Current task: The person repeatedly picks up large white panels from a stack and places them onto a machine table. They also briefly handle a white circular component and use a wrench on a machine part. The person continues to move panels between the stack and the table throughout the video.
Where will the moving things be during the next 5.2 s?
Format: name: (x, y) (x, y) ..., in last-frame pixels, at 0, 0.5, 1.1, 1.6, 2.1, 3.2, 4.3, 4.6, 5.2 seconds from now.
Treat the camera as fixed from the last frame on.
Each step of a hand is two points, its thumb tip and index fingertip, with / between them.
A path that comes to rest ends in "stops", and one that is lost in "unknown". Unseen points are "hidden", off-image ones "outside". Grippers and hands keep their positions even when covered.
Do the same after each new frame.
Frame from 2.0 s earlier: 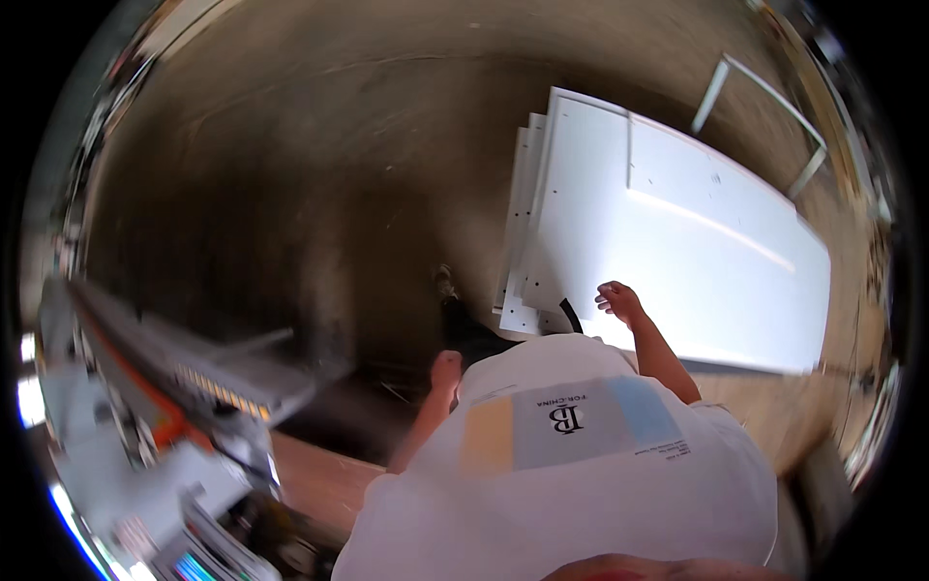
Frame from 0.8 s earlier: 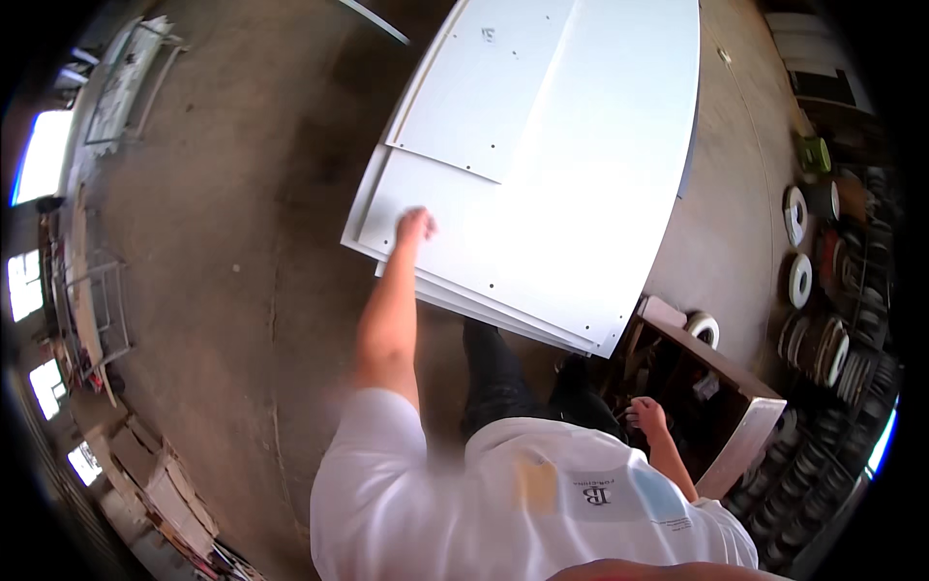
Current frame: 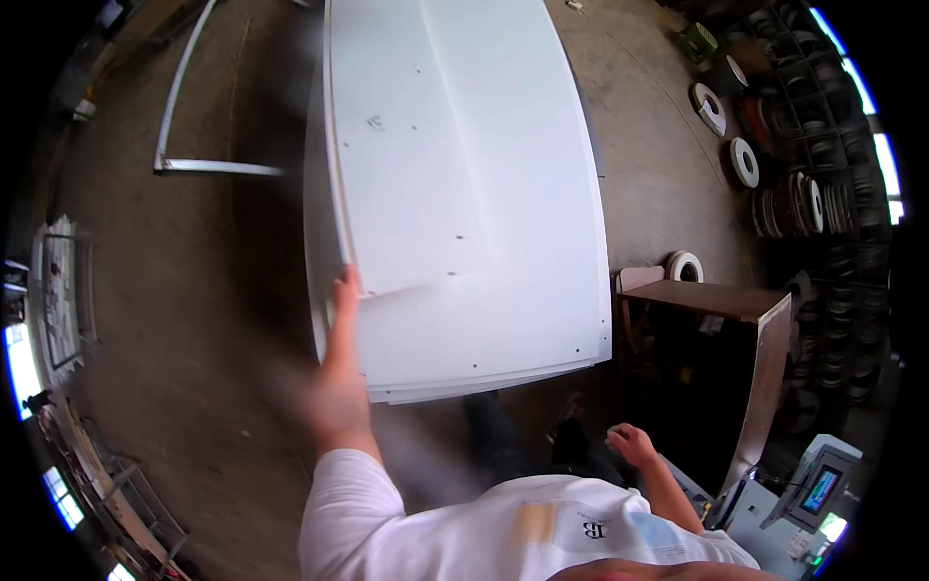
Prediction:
narrow white grooved panel: (395, 131) (629, 242) (734, 320) (765, 358) (758, 434) (741, 491) (727, 526) (731, 534) (730, 545)
left hand: (349, 263)/(358, 279) (608, 367)/(612, 373) (603, 308)/(590, 313) (639, 284)/(636, 291) (714, 334)/(706, 336) (710, 413)/(702, 417) (707, 433)/(696, 439) (702, 454)/(690, 459) (691, 485)/(680, 489)
right hand: (612, 436)/(610, 435) (642, 356)/(621, 352) (764, 372)/(752, 376) (754, 428)/(741, 437) (696, 503)/(684, 507) (674, 522)/(667, 521) (682, 514)/(671, 514) (675, 525)/(665, 526) (682, 508)/(668, 507)

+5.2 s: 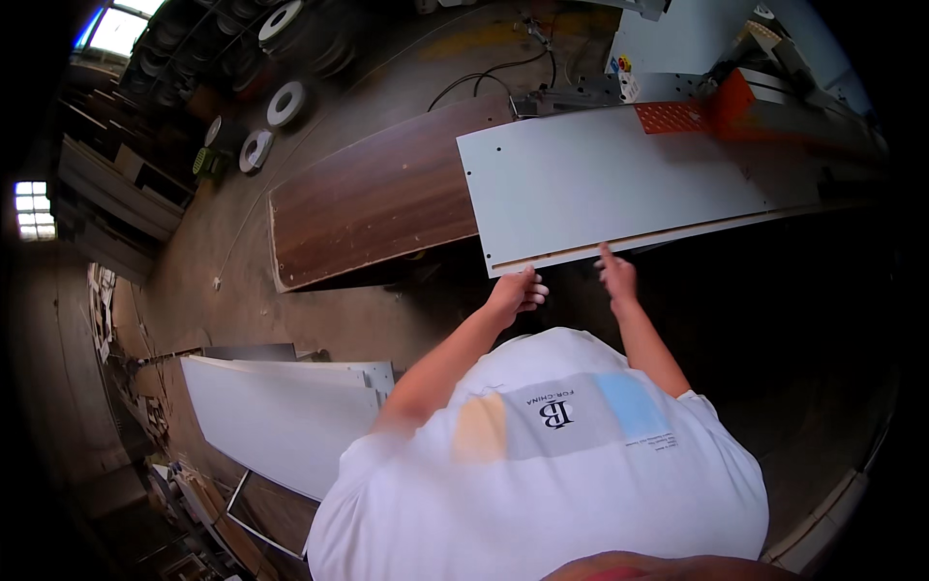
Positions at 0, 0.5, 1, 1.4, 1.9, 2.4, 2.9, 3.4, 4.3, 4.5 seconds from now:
narrow white grooved panel: (668, 177) (709, 188) (680, 199) (680, 199) hidden hidden hidden hidden hidden hidden
large white panel: (269, 418) (269, 418) (269, 418) (269, 418) (269, 418) (353, 433) (346, 419) (327, 424) (282, 444) (277, 444)
left hand: (531, 267)/(539, 283) (421, 353)/(422, 351) (462, 350)/(465, 352) (446, 398)/(451, 397) (426, 466)/(442, 460) (408, 465)/(420, 457) (405, 436)/(417, 424) (422, 489)/(428, 499) (403, 510)/(408, 497) (385, 502)/(386, 488)
right hand: (603, 246)/(598, 268) (565, 260)/(559, 280) (665, 242)/(652, 247) (560, 284)/(570, 292) (406, 367)/(418, 369) (443, 349)/(456, 349) (396, 342)/(402, 335) (368, 336)/(386, 323) (339, 326)/(351, 336) (341, 397)/(349, 401)

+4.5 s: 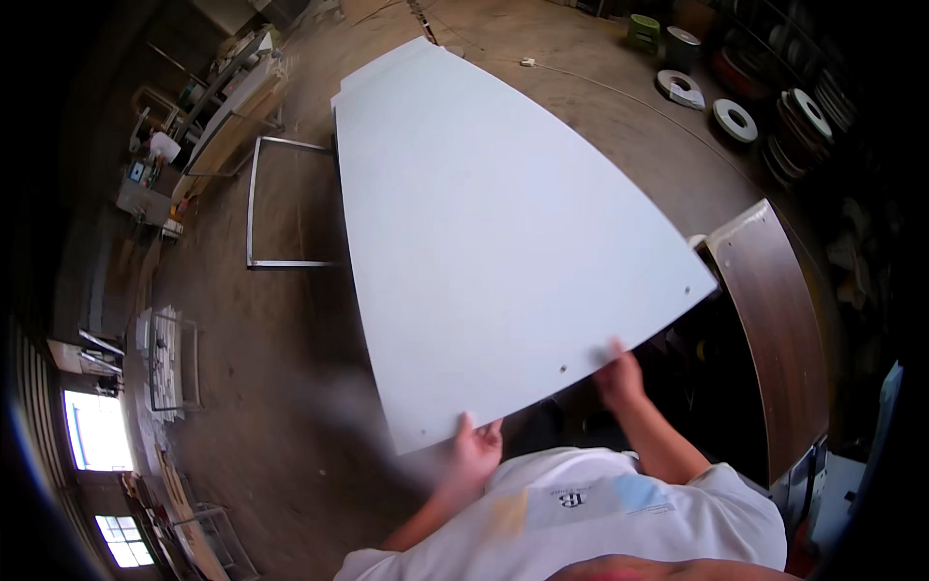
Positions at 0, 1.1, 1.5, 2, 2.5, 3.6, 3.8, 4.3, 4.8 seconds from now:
large white panel: (486, 232) (654, 306) (669, 306) (697, 352) (680, 393) (713, 461) (717, 467) (716, 493) (716, 528)
left hand: (464, 413)/(480, 406) (486, 313)/(486, 324) (490, 292)/(509, 298) (507, 282)/(520, 292) (459, 304)/(472, 312) (563, 416)/(564, 404) (568, 437)/(573, 416) (568, 477)/(581, 446) (592, 479)/(598, 473)
right hand: (613, 340)/(606, 348) (782, 485)/(773, 480) (735, 548)/(720, 551) (722, 541)/(702, 548) outside outside outside outside outside

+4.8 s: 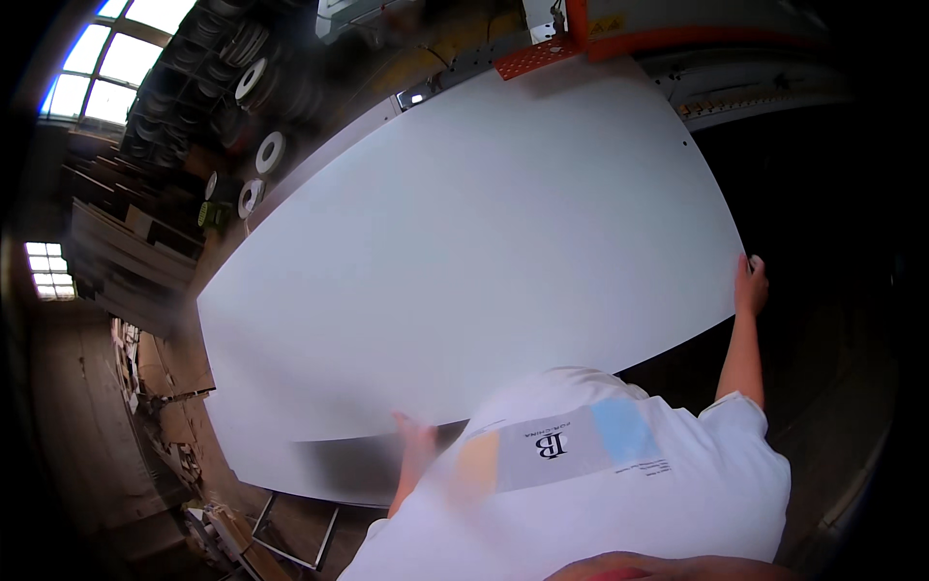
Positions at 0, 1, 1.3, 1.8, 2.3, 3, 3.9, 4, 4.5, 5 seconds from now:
large white panel: (486, 240) (437, 267) (417, 272) (448, 256) (493, 233) (501, 241) (541, 236) (554, 230) (604, 200) (665, 179)
left hand: (400, 404)/(412, 390) (380, 418)/(397, 415) (343, 421)/(357, 417) (368, 412)/(383, 415) (407, 405)/(425, 406) (385, 417)/(390, 418) (412, 388)/(419, 406) (420, 386)/(428, 404) (471, 374)/(473, 392) (498, 369)/(507, 379)
right hand: (744, 255)/(754, 257) (551, 355)/(542, 361) (491, 372)/(488, 379) (557, 356)/(555, 363) (608, 335)/(600, 339) (596, 340)/(585, 348) (487, 376)/(482, 382) (495, 373)/(488, 381) (550, 356)/(548, 364) (610, 330)/(600, 342)

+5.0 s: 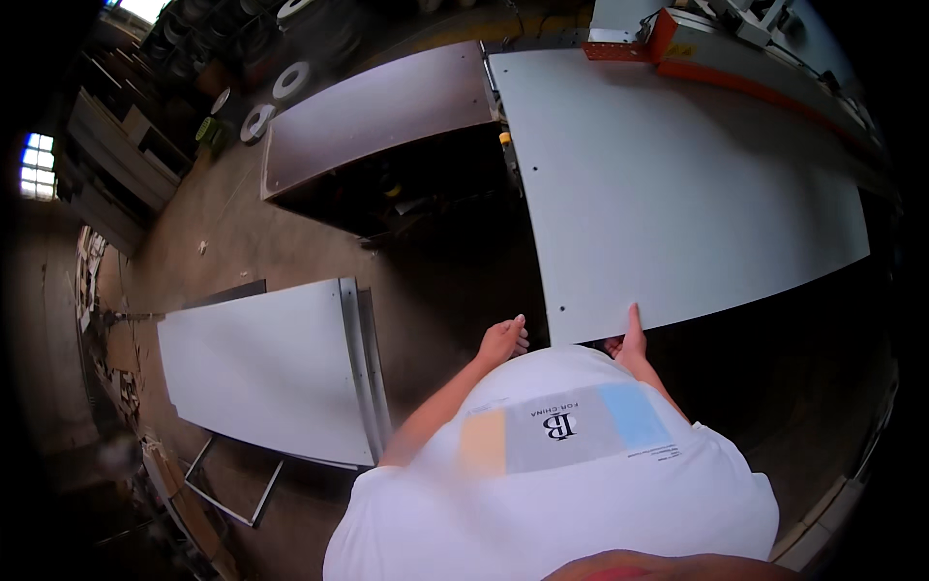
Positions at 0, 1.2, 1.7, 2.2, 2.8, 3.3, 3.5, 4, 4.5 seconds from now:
large white panel: (697, 189) (778, 180) (778, 180) (778, 180) hidden hidden hidden hidden hidden
large white panel: (254, 370) (254, 370) (254, 370) (254, 370) (254, 370) (254, 370) (254, 370) (254, 370) (235, 410)
left hand: (522, 321)/(525, 335) (417, 392)/(418, 393) (391, 372)/(393, 380) (399, 363)/(404, 366) (447, 407)/(452, 412) (430, 397)/(437, 401) (420, 401)/(428, 401) (388, 420)/(397, 416) (383, 424)/(391, 413)
right hand: (634, 304)/(620, 316) (570, 387)/(567, 393) (563, 346)/(562, 353) (521, 143)/(530, 128) (536, 164)/(548, 161) (523, 189)/(538, 187) (520, 189)/(532, 183) (401, 299)/(412, 299) (394, 308)/(406, 302)

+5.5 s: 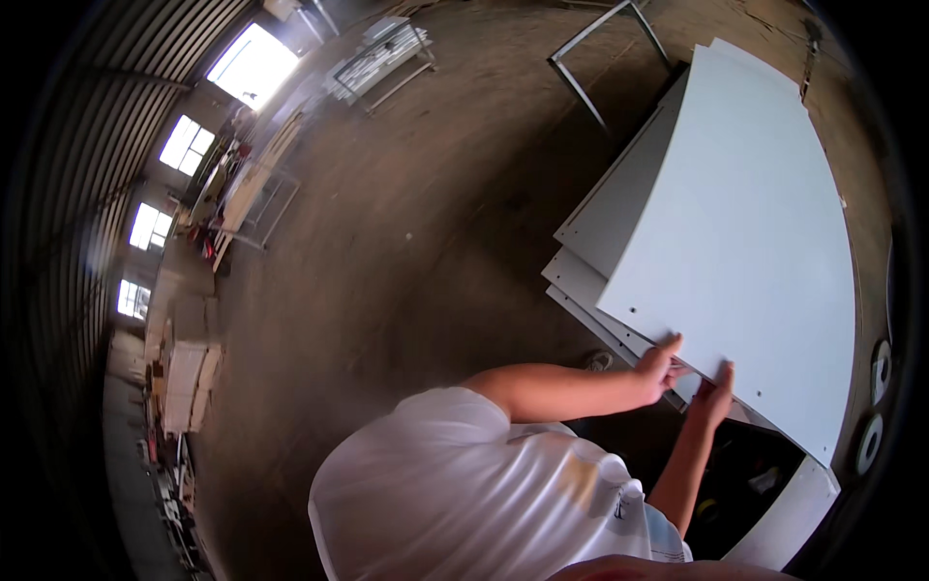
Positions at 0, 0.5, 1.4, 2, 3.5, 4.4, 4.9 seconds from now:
large white panel: (755, 232) (790, 373) (792, 444) (783, 449) (714, 492) (644, 547) (622, 580)
left hand: (680, 335)/(686, 348) (586, 450)/(584, 450) (725, 262)/(722, 279) (748, 265)/(750, 283) (707, 261)/(702, 280) (669, 340)/(662, 331) (629, 396)/(669, 382)
right hand: (732, 365)/(727, 357) (761, 552)/(758, 544) outside outside outside/(463, 580) outside outside

